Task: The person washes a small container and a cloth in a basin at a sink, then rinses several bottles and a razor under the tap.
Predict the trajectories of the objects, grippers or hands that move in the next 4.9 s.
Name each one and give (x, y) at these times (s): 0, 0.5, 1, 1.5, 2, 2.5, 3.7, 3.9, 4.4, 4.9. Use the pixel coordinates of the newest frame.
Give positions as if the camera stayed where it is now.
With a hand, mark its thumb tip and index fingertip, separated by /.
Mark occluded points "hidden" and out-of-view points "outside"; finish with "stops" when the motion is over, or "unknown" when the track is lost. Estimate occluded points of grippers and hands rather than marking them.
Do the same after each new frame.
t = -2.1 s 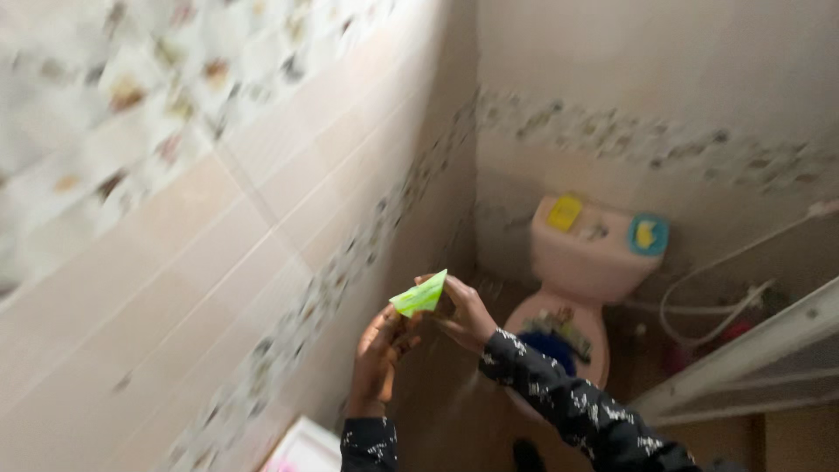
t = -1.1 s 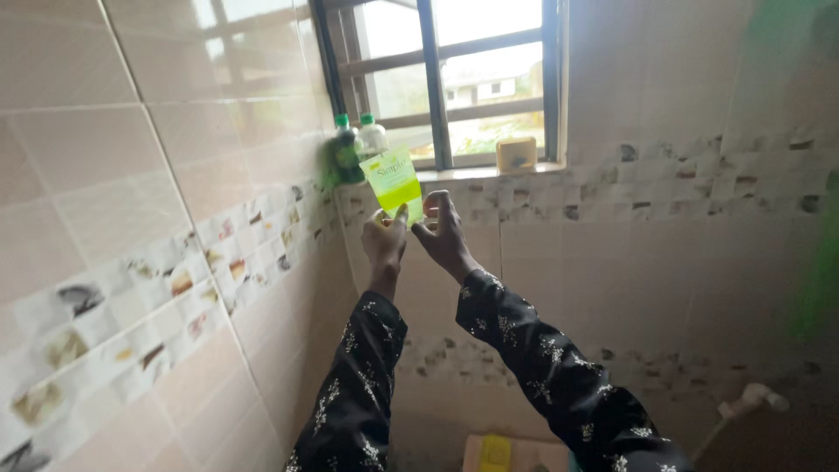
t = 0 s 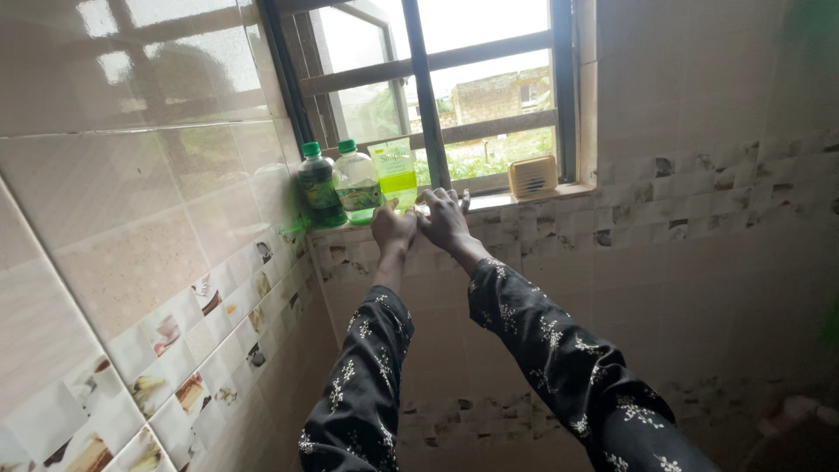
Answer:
green face wash tube: (396, 176) (384, 208) hidden hidden hidden hidden hidden hidden hidden hidden
left hand: (410, 208)/(395, 201) (321, 379)/(371, 354) outside unknown
right hand: (416, 214)/(420, 201) (520, 345)/(455, 326) outside outside outside outside outside unknown

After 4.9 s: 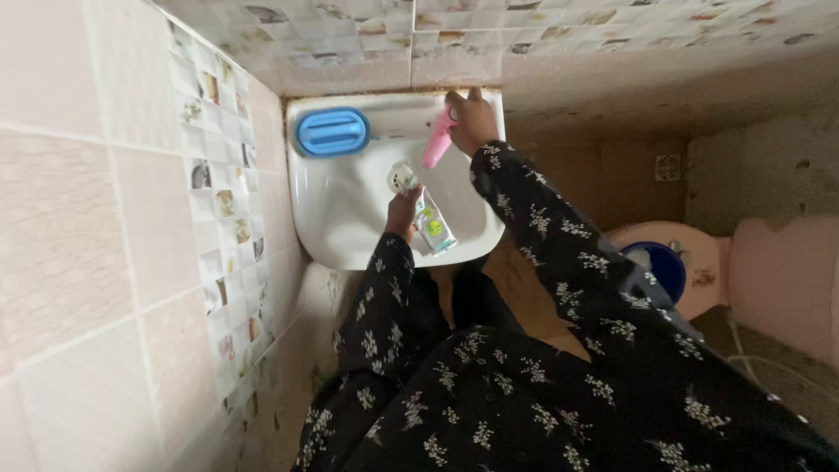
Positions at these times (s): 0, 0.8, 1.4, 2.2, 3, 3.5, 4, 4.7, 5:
silver and green toothpaste tube with white cap: (426, 216) (428, 193) (410, 183) (452, 210) (383, 173) (401, 190) (456, 196) (396, 180) (385, 182)
left hand: (418, 188)/(419, 189) (414, 175)/(415, 176) (390, 175)/(392, 174) (434, 173)/(444, 178) (368, 162)/(356, 153) (356, 189)/(367, 189) (425, 165)/(431, 159) (368, 170)/(359, 160) (347, 200)/(352, 192)
right hand: (450, 126)/(448, 102) (450, 214)/(465, 193) (437, 187)/(443, 174) (471, 237)/(475, 229) (425, 176)/(421, 166) (445, 182)/(445, 171) (481, 234)/(476, 220) (425, 188)/(421, 174) (433, 156)/(428, 147)

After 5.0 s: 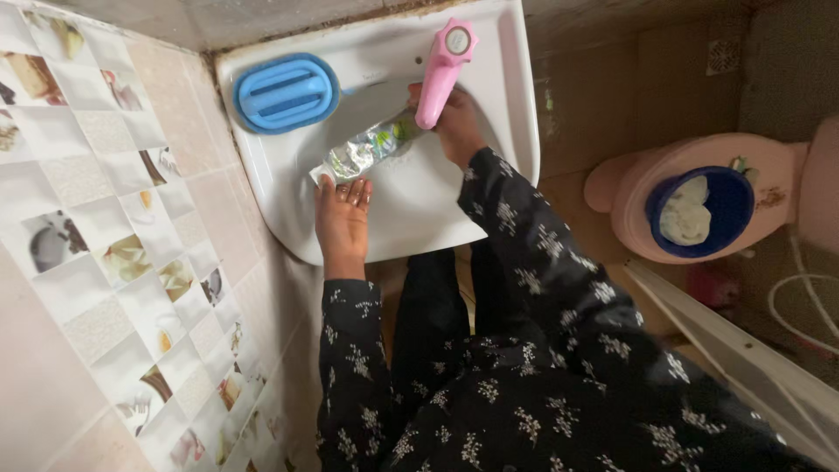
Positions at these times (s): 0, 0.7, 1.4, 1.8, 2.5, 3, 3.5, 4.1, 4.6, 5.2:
silver and green toothpaste tube with white cap: (368, 147) (457, 180) (353, 154) (403, 154) (411, 151) (379, 156) (453, 151) (377, 183) (378, 199) (356, 199)
pink tap knob: (456, 41) (456, 41) (456, 41) (456, 41) (456, 41) (456, 41) (456, 41) (456, 41) (464, 64) (456, 59)
left hand: (323, 180)/(330, 165) (418, 122)/(418, 115) (314, 183)/(297, 177) (348, 154)/(354, 152) (378, 135)/(355, 98) (330, 171)/(333, 168) (421, 115)/(423, 114) (326, 186)/(314, 182) (391, 189)/(362, 177) (386, 181)/(351, 168)
right hand: (424, 104)/(416, 93) (504, 212)/(504, 200) (400, 113)/(388, 114) (453, 135)/(453, 133) (450, 174)/(462, 148) (443, 133)/(438, 111) (495, 180)/(497, 168) (450, 130)/(443, 114) (467, 81)/(440, 63) (441, 57)/(460, 35)

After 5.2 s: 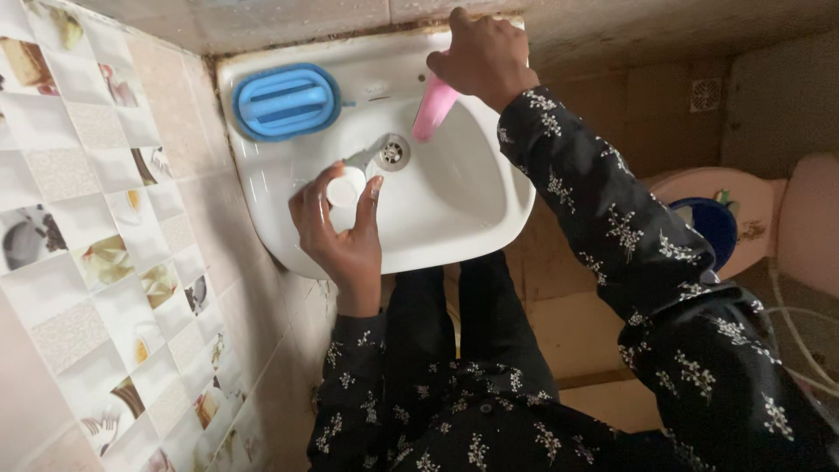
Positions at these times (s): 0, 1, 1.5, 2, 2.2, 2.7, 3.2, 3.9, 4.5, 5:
silver and green toothpaste tube with white cap: (349, 189) (339, 66) (354, 88) (322, 133) (285, 83) (277, 80) stops
foot file with black handle: hidden hidden hidden hidden hidden hidden hidden (811, 252) (776, 237) (727, 221)
left hand: (383, 181)/(346, 167) (341, 41)/(289, 28) (369, 181)/(351, 167) (328, 157)/(312, 144) (290, 96)/(287, 99) (264, 91)/(263, 113) (280, 194)/(313, 161) (629, 233)/(628, 232) (714, 233)/(707, 224) (734, 230)/(725, 235)
right hand: (441, 59)/(460, 37) (365, 136)/(376, 98) (351, 111)/(361, 77) (361, 101)/(381, 98) (352, 83)/(348, 83) (363, 77)/(370, 84) (457, 132)/(415, 143) (772, 295)/(749, 270) (764, 254)/(763, 253) (704, 250)/(713, 247)

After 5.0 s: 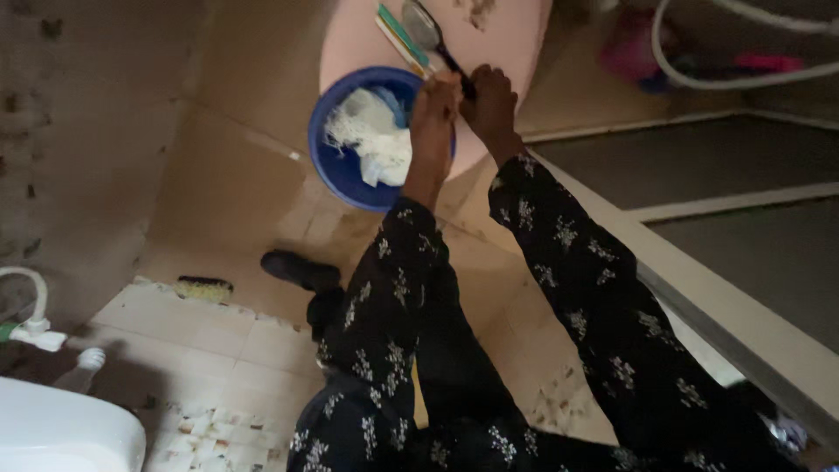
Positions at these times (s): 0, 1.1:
foot file with black handle: (443, 52) outside
left hand: (443, 77)/(449, 85) outside
right hand: (468, 101)/(476, 86) outside

